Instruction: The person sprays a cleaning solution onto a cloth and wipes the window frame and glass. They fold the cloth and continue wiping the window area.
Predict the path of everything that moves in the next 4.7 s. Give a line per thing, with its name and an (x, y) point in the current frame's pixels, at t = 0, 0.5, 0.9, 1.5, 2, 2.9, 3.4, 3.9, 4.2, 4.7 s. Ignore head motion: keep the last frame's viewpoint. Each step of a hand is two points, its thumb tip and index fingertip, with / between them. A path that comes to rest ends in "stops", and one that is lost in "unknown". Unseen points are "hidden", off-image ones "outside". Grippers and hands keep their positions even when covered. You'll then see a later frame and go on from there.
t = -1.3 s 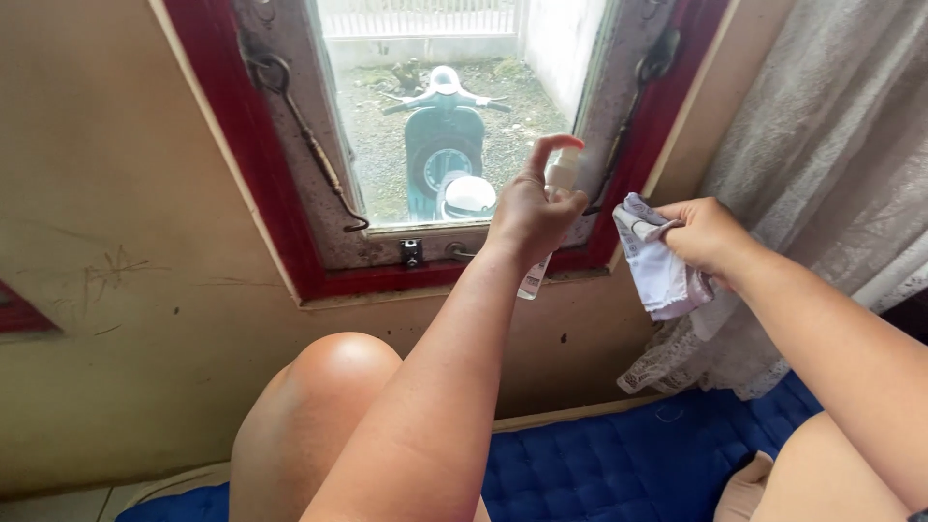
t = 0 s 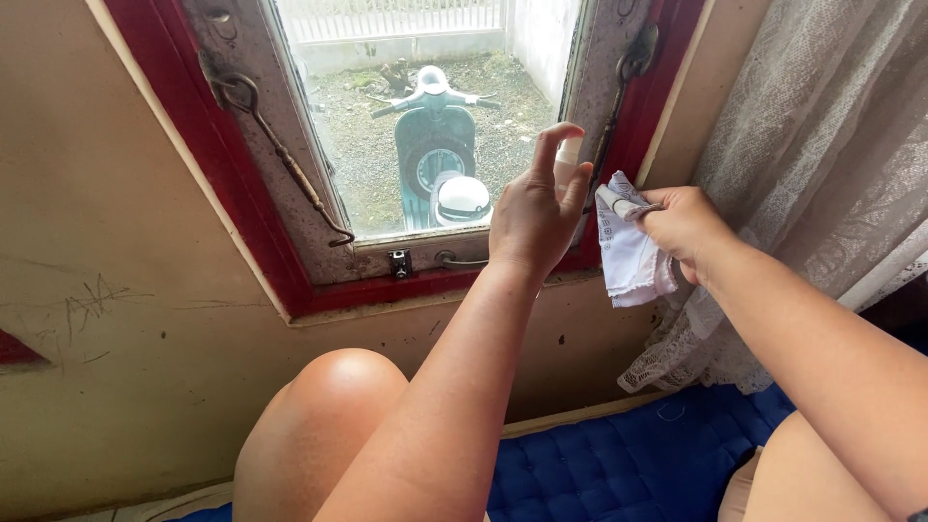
small clear spray bottle: (560, 203) (572, 212) (561, 220) (505, 223) (509, 221) (490, 217) (475, 212) (471, 212) stops
white patterned cloth: (632, 244) (637, 244) (633, 205) (622, 147) (626, 164) (615, 175) (635, 184) (638, 123) (624, 133) (611, 171)
left hand: (588, 172)/(581, 138) (612, 174)/(608, 135) (597, 182)/(590, 142) (538, 184)/(526, 144) (544, 178)/(534, 142) (524, 174)/(511, 137) (507, 168)/(490, 130) (502, 166)/(484, 132) (494, 162)/(474, 127) (496, 161)/(474, 125)
right hand: (635, 230)/(613, 200) (635, 231)/(612, 201) (643, 183)/(635, 160) (630, 166)/(615, 127) (616, 164)/(618, 134) (600, 183)/(600, 160) (613, 134)/(630, 139) (652, 146)/(634, 100) (635, 158)/(625, 114) (621, 190)/(613, 150)

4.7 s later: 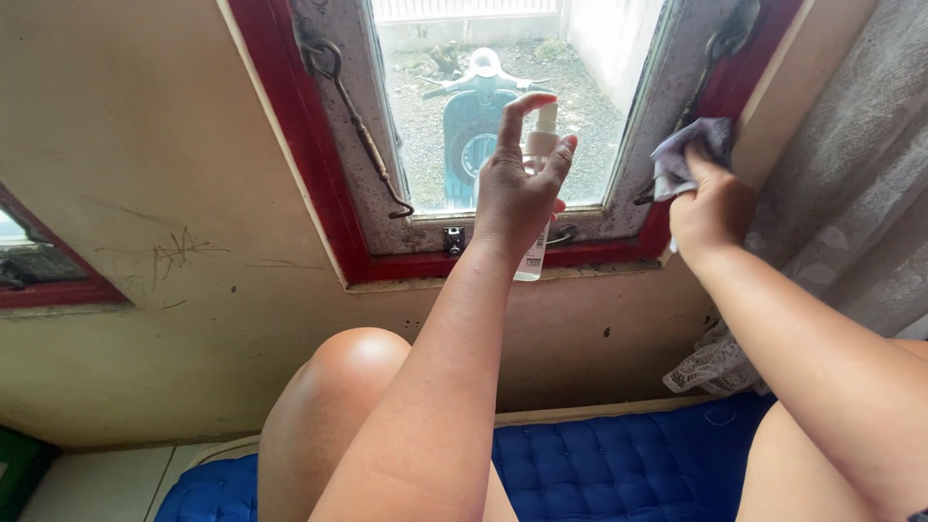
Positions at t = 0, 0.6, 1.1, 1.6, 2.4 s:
white patterned cloth: (684, 162) (720, 115) (700, 125) (691, 146) (689, 149)
right hand: (694, 183)/(689, 141) (729, 135)/(741, 76) (705, 161)/(693, 104) (693, 164)/(687, 128) (700, 170)/(694, 130)

